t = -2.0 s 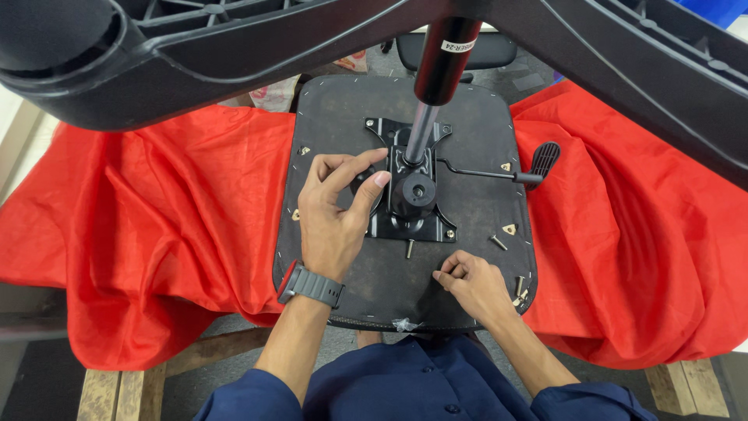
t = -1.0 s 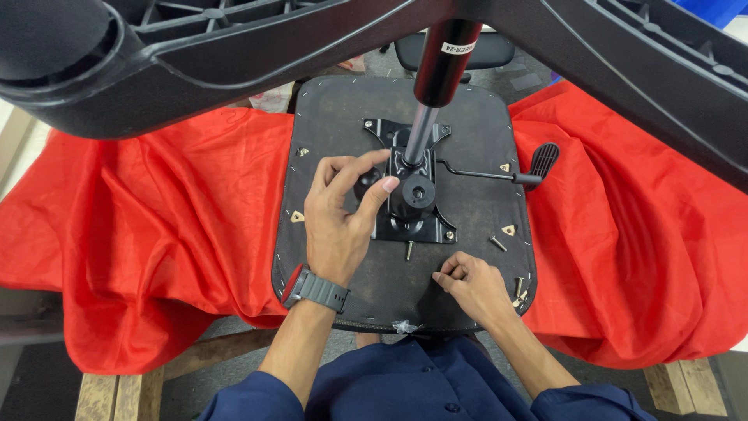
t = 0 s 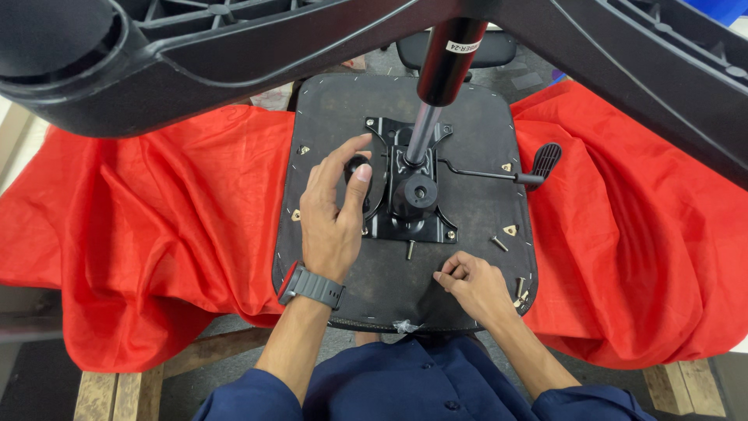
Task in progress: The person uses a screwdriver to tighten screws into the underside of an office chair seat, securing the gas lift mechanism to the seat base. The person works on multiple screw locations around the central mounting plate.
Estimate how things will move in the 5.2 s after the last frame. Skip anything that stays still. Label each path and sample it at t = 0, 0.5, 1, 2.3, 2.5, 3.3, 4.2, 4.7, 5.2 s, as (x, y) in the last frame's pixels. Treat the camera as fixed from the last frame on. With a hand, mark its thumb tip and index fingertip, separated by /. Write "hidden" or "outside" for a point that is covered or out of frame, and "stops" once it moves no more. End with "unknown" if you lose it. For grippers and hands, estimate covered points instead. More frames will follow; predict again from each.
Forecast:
left hand: (368, 166)/(365, 140) (392, 179)/(377, 159) (373, 172)/(378, 147) (376, 168)/(370, 162) (373, 167)/(367, 161) (378, 173)/(374, 163) (390, 170)/(385, 146) (364, 165)/(372, 151) (383, 174)/(371, 147)
right hand: (438, 275)/(446, 279) (438, 276)/(446, 280) (437, 276)/(445, 278) (441, 270)/(446, 270) (446, 258)/(453, 242) (396, 252)/(448, 228) (411, 253)/(432, 228) (411, 261)/(433, 231) (403, 269)/(426, 230)

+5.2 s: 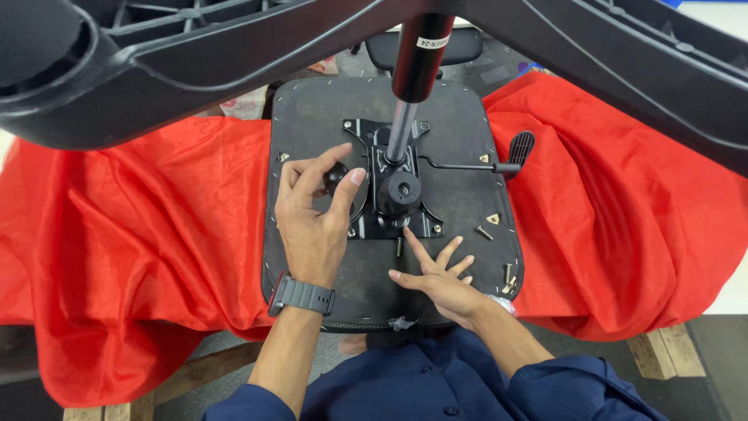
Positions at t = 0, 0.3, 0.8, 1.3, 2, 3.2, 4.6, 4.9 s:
black-handled screwdriver: (337, 181) (330, 174) (319, 183) (331, 183) (328, 173) (339, 183) (328, 183) (333, 182)
left hand: (363, 174)/(348, 148) (341, 164)/(337, 143) (334, 172)/(331, 155) (327, 167)/(335, 144) (332, 162)/(336, 133) (358, 177)/(353, 152) (331, 160)/(334, 139) (325, 164)/(341, 147)
right hand: (392, 267)/(412, 227) (390, 279)/(406, 234) (387, 281)/(406, 234) (381, 287)/(403, 233) stops

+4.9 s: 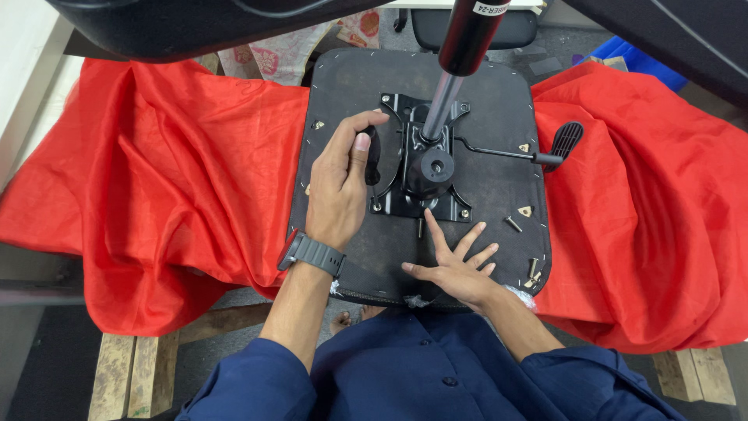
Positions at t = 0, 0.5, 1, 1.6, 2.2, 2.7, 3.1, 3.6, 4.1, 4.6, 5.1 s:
black-handled screwdriver: (370, 150) (373, 150) (375, 154) (370, 153) (361, 165) (360, 167) (362, 169) (358, 166) (367, 169) (355, 173) (356, 168)
left hand: (365, 130)/(382, 116) (392, 147)/(386, 122) (391, 149)/(395, 134) (368, 125)/(387, 125) (354, 124)/(365, 151) (357, 128)/(369, 155) (360, 133)/(368, 154) (354, 132)/(371, 142) (364, 137)/(372, 170) (373, 139)/(375, 183) (377, 135)/(376, 167)
right hand: (402, 265)/(432, 212) (403, 264)/(431, 211) (400, 267)/(428, 213) (396, 274)/(439, 212) (412, 272)/(470, 215) (448, 246)/(456, 205) (451, 248)/(449, 211) (450, 244)/(454, 211) (456, 246)/(435, 253) (460, 254)/(439, 267) (449, 256)/(434, 265)

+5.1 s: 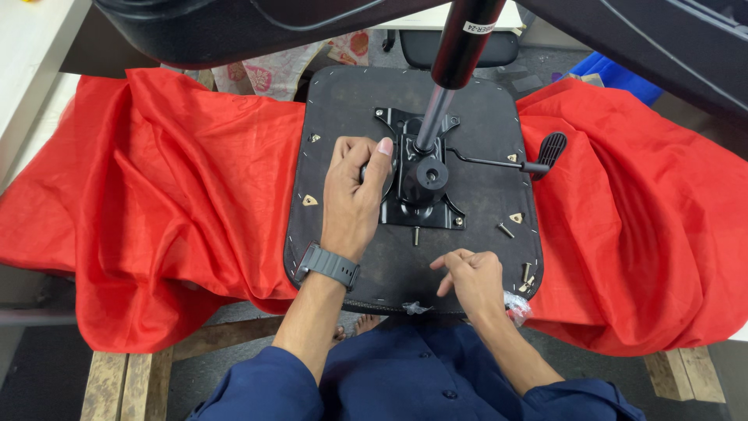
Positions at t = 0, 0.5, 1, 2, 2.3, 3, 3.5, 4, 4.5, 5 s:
black-handled screwdriver: (366, 174) (369, 177) (360, 167) (380, 166) (378, 164) (375, 161) (374, 171) (378, 162) (372, 171) (375, 161)
left hand: (387, 142)/(384, 174) (364, 135)/(378, 165) (373, 143)/(382, 160) (412, 167)/(391, 145) (389, 155)/(390, 133) (395, 158)/(393, 136) (402, 162)/(400, 155) (395, 156)/(393, 133) (403, 164)/(390, 160) (399, 156)/(393, 134)
right hand: (451, 261)/(436, 270) (445, 247)/(468, 274) (445, 244)/(462, 271) (430, 241)/(445, 259) stops

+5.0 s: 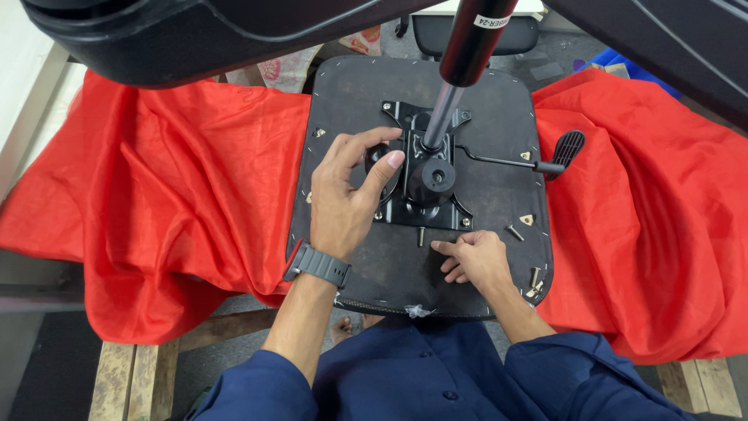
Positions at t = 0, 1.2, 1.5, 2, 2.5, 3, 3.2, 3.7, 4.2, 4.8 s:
black-handled screwdriver: (378, 161) (378, 158) (378, 157) (377, 161) (380, 162) (375, 161) (374, 167) (380, 178) (379, 177) (375, 164)
left hand: (402, 156)/(396, 133) (401, 149)/(392, 126) (395, 146)/(389, 128) (390, 145)/(396, 139) (397, 151)/(393, 133) (390, 151)/(386, 139) (379, 149)/(383, 135) (381, 150)/(394, 181) (375, 142)/(390, 163) (394, 142)/(394, 165)

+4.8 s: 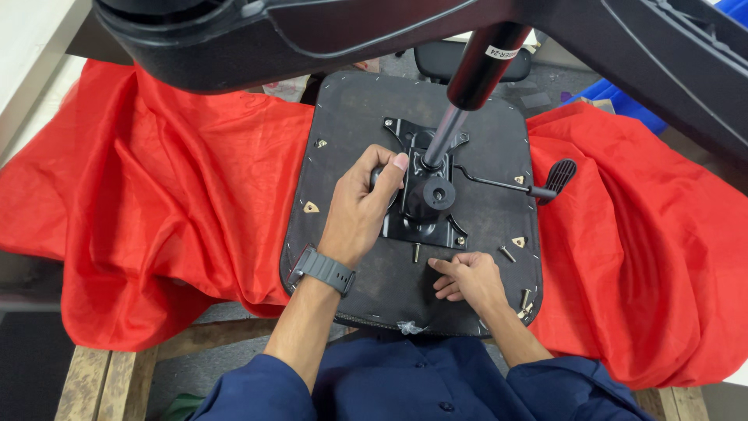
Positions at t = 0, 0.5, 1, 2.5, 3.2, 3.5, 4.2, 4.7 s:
left hand: (400, 160)/(397, 182) (411, 167)/(397, 175) (397, 165)/(384, 173) (388, 160)/(398, 159) (398, 166)/(394, 176) (409, 178)/(398, 161) (386, 164)/(389, 167) (407, 177)/(400, 155)

